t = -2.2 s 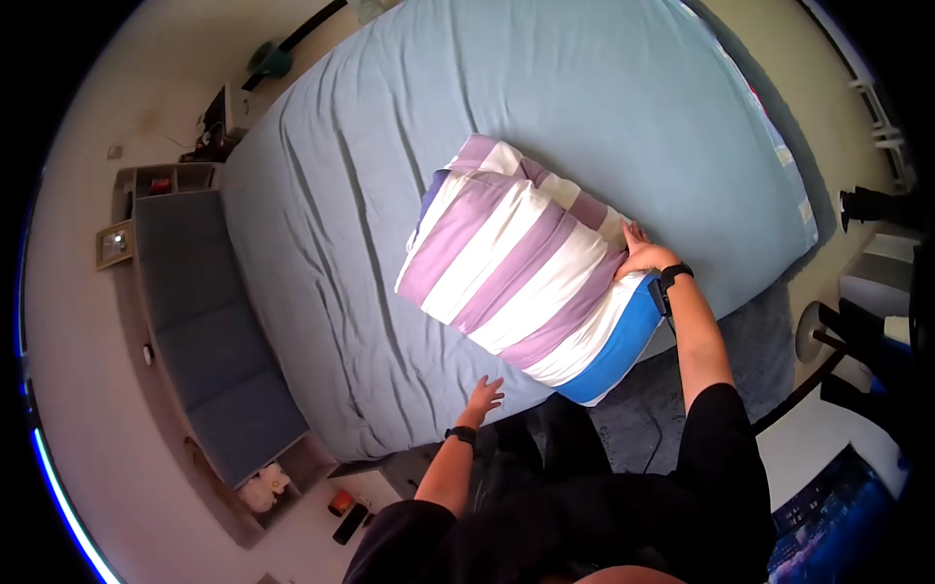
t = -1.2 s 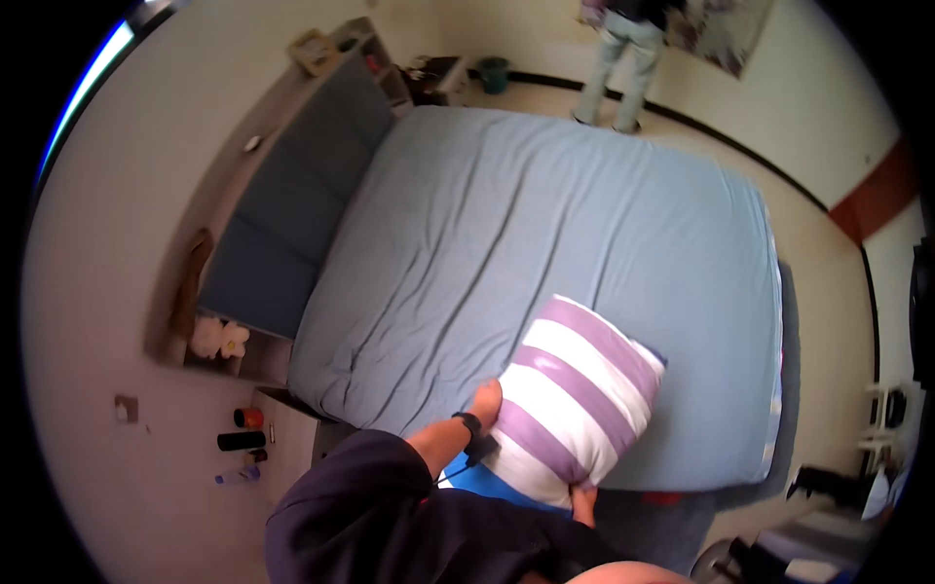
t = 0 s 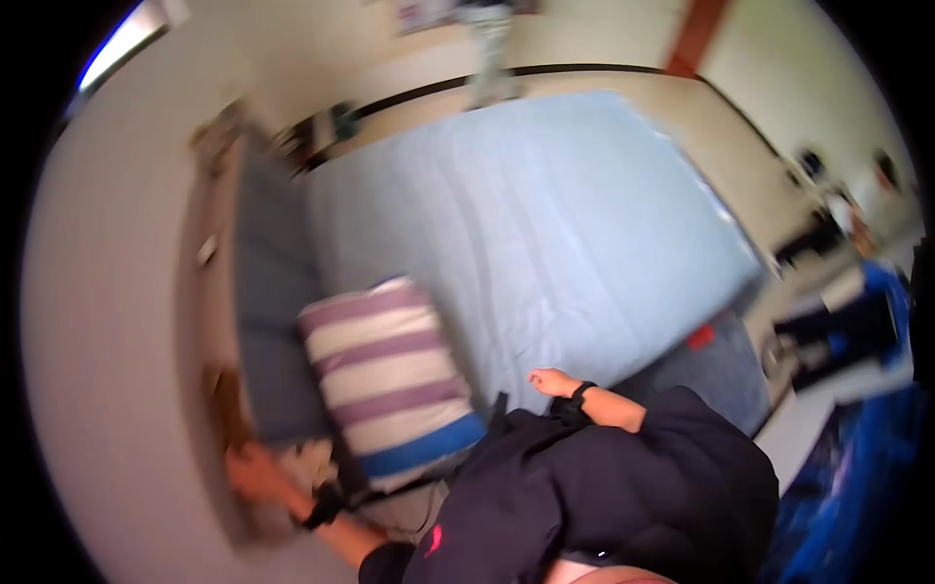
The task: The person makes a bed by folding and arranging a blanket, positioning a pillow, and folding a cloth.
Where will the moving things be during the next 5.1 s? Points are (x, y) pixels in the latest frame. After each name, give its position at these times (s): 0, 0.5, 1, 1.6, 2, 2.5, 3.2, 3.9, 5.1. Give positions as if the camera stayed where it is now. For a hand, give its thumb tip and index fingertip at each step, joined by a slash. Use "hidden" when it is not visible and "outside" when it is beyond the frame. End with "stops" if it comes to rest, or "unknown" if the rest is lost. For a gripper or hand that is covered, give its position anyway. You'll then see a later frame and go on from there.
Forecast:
brown cloth: (228, 409) (234, 400) (472, 383) (511, 378) (494, 350) (452, 367) (444, 385) (424, 408) (238, 430)
left hand: (252, 433)/(240, 437) (246, 424)/(242, 438) (428, 366)/(432, 368) (503, 408)/(487, 375) (463, 386)/(455, 365) (418, 364)/(442, 349) (394, 389)/(415, 375) (362, 445)/(365, 448) (255, 471)/(249, 475)
right hand: (541, 385)/(535, 384) (605, 439)/(606, 441) (551, 379)/(549, 364) (530, 367)/(535, 368) (522, 346)/(519, 345) (533, 423)/(540, 410) (510, 365)/(493, 358) (463, 334)/(463, 329) (369, 458)/(359, 460)

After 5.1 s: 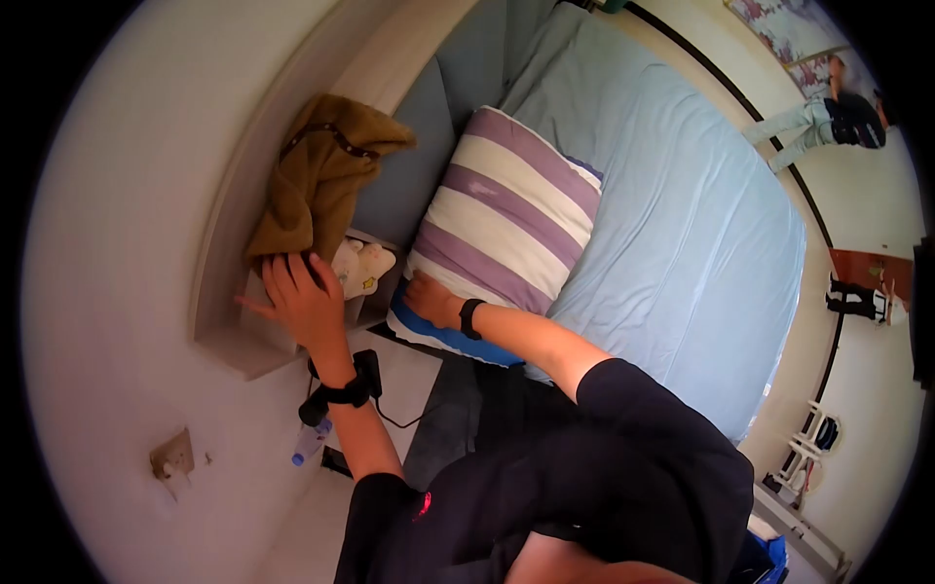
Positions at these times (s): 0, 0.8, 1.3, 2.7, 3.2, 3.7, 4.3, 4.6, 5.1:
striped blanket: (503, 234) (618, 283) (659, 296) (652, 299) (686, 321) (685, 312) (687, 299) (670, 305) (670, 305)
left hand: (307, 255)/(292, 252) (484, 326)/(474, 305) (529, 358)/(527, 353) (513, 332)/(513, 336) (575, 353)/(561, 340) (574, 349)/(563, 342) (500, 326)/(499, 330) (454, 336)/(451, 332) (512, 327)/(505, 327)
right hand: (422, 307)/(409, 298) (629, 407)/(631, 402) (595, 434)/(591, 430) (725, 356)/(712, 347) (689, 417)/(683, 416) (660, 367)/(661, 348) (606, 298)/(612, 279) (489, 372)/(473, 367) (673, 398)/(671, 396)

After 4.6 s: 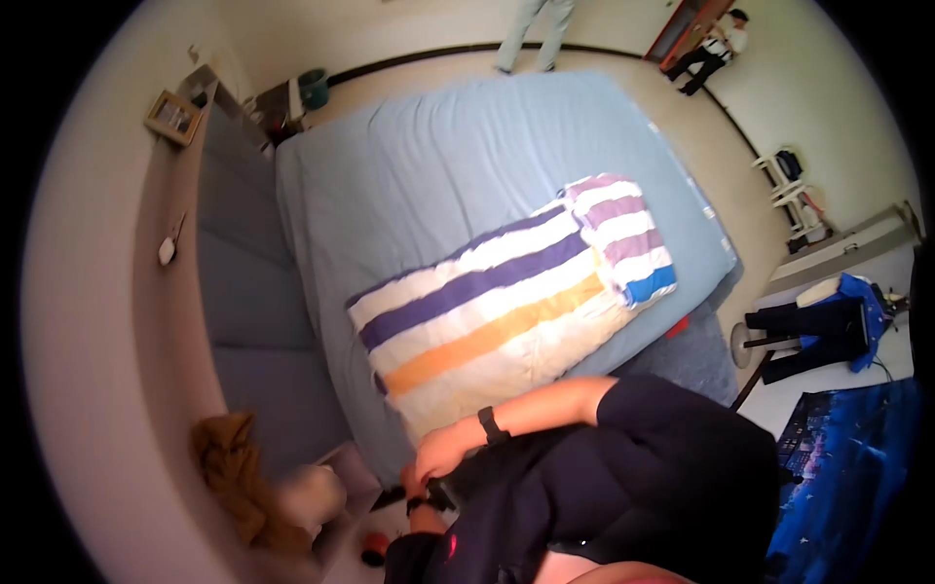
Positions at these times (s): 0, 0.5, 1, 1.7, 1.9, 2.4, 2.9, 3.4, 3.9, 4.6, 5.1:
striped blanket: (504, 314) (504, 314) (600, 256) (616, 232) (673, 208) (536, 274) (536, 274) (536, 274) (534, 287) (599, 277) (659, 344)
left hand: (427, 455)/(424, 454) (462, 409)/(460, 411) (838, 172)/(859, 150) (826, 159)/(841, 145) (842, 173)/(856, 160) (884, 240)/(898, 229) unknown
right hand: (432, 482)/(421, 487) (634, 324)/(633, 323) (635, 305)/(632, 307) (660, 269)/(650, 274) (721, 224)/(714, 220) (682, 301)/(678, 307) (659, 305)/(658, 308) (612, 347)/(607, 345) (660, 394)/(662, 398) (578, 371)/(586, 340) (698, 446)/(704, 426)

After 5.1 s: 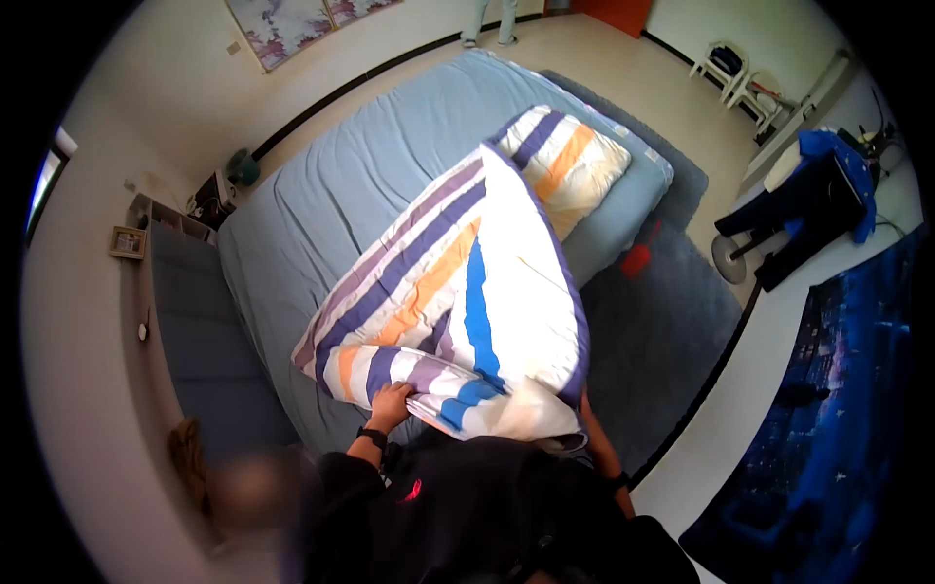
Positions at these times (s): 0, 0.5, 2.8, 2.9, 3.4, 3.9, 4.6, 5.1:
striped blanket: (475, 292) (467, 282) (445, 19) (378, 14) (363, 176) (436, 215) (440, 198) (482, 185)
left hand: (414, 400)/(411, 390) (394, 415)/(395, 403) outside unknown
right hand: (561, 395)/(569, 369) (537, 441)/(548, 420) unknown

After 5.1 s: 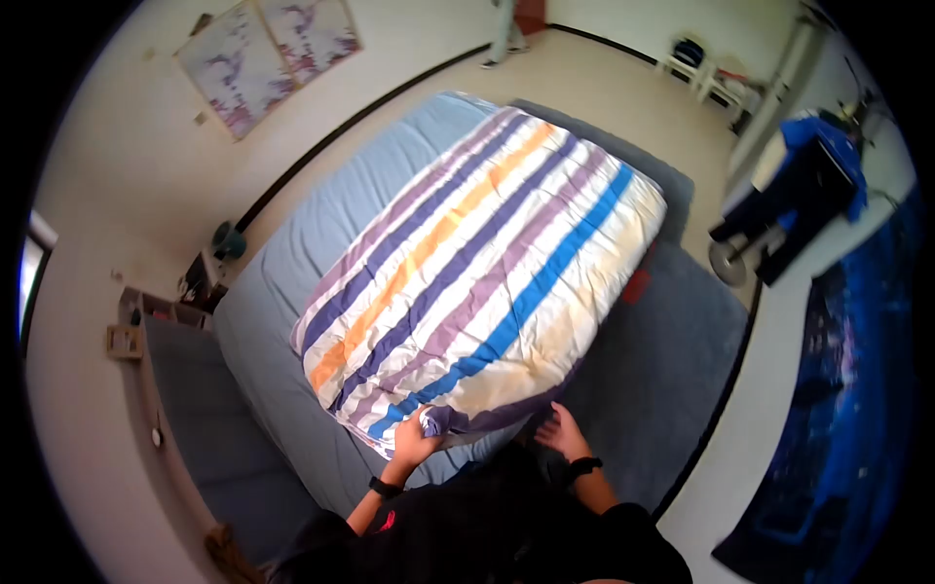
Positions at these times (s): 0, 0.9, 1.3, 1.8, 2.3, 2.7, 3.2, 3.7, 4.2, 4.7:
striped blanket: (475, 270) (445, 297) (448, 290) (353, 267) (435, 258) stops
left hand: (440, 434)/(432, 409) (389, 522)/(377, 516) (402, 476)/(399, 475) (264, 377)/(266, 375) (400, 417)/(403, 414) (336, 381)/(339, 383) (404, 392)/(407, 391) (489, 345)/(492, 345) (465, 368)/(464, 372) (492, 257)/(495, 263)
right hand: (550, 405)/(548, 413) (531, 393)/(532, 395) (538, 379)/(539, 383) (358, 208)/(364, 211) (551, 374)/(553, 373) (548, 415)/(553, 421) (524, 363)/(524, 363) (626, 402)/(628, 403) (601, 298)/(600, 304) (606, 224)/(608, 230)

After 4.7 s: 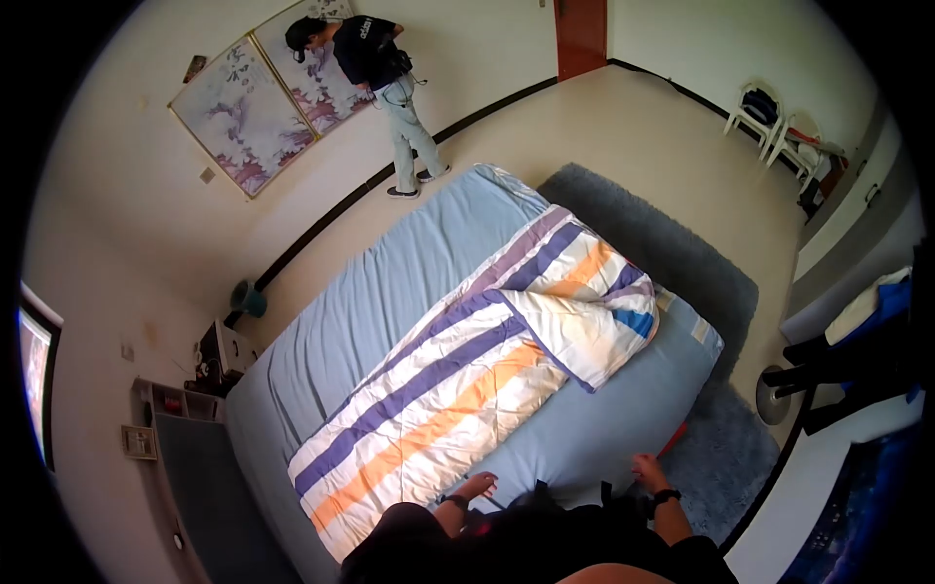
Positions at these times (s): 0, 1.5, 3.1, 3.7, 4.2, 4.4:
striped blanket: (467, 372) (467, 372) (467, 372) (467, 372) (467, 372) (358, 483)
left hand: (491, 480)/(495, 480) (570, 458)/(565, 456) outside outside outside outside
right hand: (635, 457)/(636, 456) (645, 434)/(637, 433) outside (459, 559)/(462, 557) (390, 547)/(403, 544) (357, 535)/(365, 534)

